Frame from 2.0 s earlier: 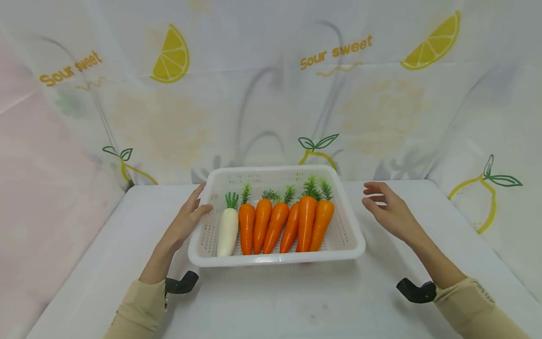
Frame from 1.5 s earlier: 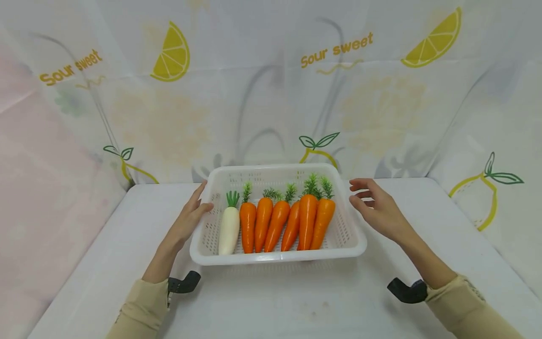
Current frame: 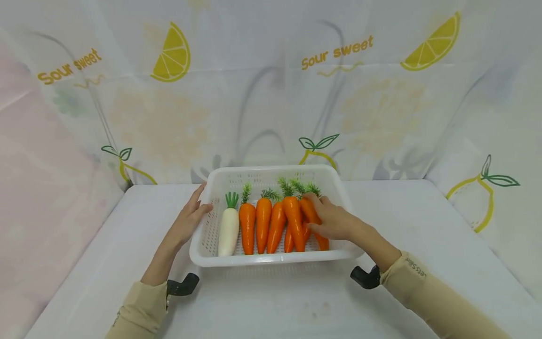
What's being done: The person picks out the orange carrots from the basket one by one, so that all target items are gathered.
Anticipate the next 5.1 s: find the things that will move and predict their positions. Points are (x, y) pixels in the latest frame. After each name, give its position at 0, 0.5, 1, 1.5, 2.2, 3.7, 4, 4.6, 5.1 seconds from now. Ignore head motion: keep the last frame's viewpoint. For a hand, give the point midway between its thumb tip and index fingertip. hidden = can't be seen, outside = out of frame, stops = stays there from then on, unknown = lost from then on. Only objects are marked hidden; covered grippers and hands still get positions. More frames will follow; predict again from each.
orange carrot: (315, 221) (313, 218) (317, 205) (341, 191) (360, 193) (363, 214) stops
right hand: (300, 211) (296, 206) (304, 191) (334, 176) (352, 176) (357, 197) (353, 190) (331, 188) (300, 207)

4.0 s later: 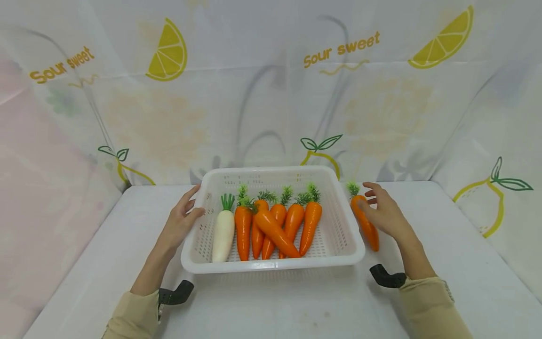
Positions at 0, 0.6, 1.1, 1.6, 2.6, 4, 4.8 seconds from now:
orange carrot: (274, 232) (274, 232) (274, 232) (274, 232) (276, 230) (292, 199) (345, 177)
right hand: (357, 193) (333, 191) (302, 211) (278, 228) (277, 235) (290, 207) (340, 183)

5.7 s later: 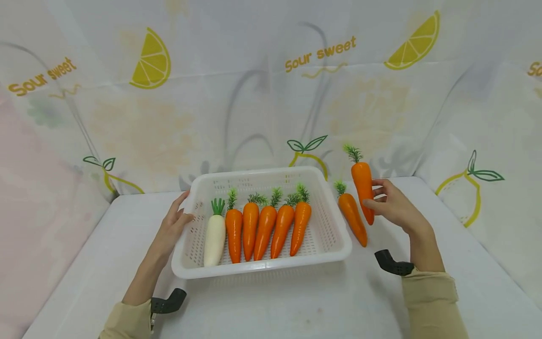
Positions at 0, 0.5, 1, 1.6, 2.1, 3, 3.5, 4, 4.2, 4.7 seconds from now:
orange carrot: (364, 190) (367, 208) (366, 212) stops
right hand: (362, 190) (366, 209) (365, 213) (364, 201) (355, 188) (307, 198) (289, 219) (286, 238) (283, 245) (285, 234)

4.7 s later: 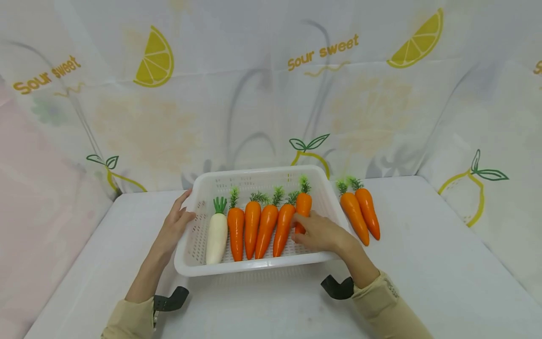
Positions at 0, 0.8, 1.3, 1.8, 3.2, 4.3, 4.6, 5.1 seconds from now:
orange carrot: (302, 215) (312, 176) (352, 167) (372, 185) (385, 210) stops
right hand: (287, 233) (319, 198) (354, 187) (372, 200) (386, 200) (333, 181) (321, 184) (291, 203)

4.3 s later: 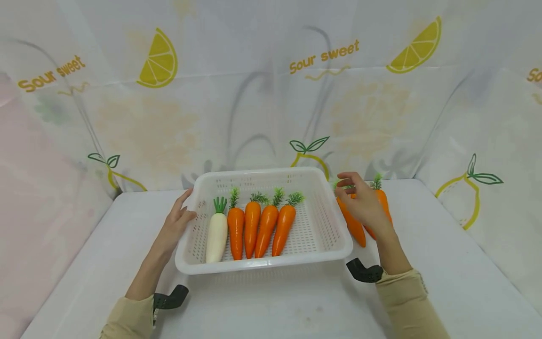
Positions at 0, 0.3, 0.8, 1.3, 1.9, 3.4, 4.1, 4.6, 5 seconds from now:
orange carrot: (284, 228) (284, 228) (284, 228) (283, 227) (294, 225) (307, 198) (352, 184) (379, 182) (392, 189)
right hand: (333, 183) (321, 186) (291, 203) (278, 227) (282, 237) (302, 211) (348, 196) (377, 188) (393, 190)

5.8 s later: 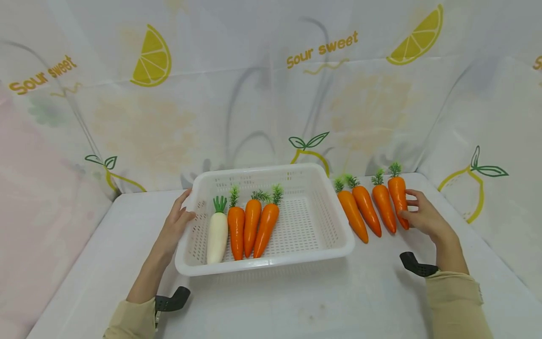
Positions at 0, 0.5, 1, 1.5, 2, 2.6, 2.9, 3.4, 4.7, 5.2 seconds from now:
right hand: (399, 201) (395, 205) (390, 206) (391, 205) (394, 197) (382, 189) (373, 186) (349, 186) (261, 237) (258, 245)

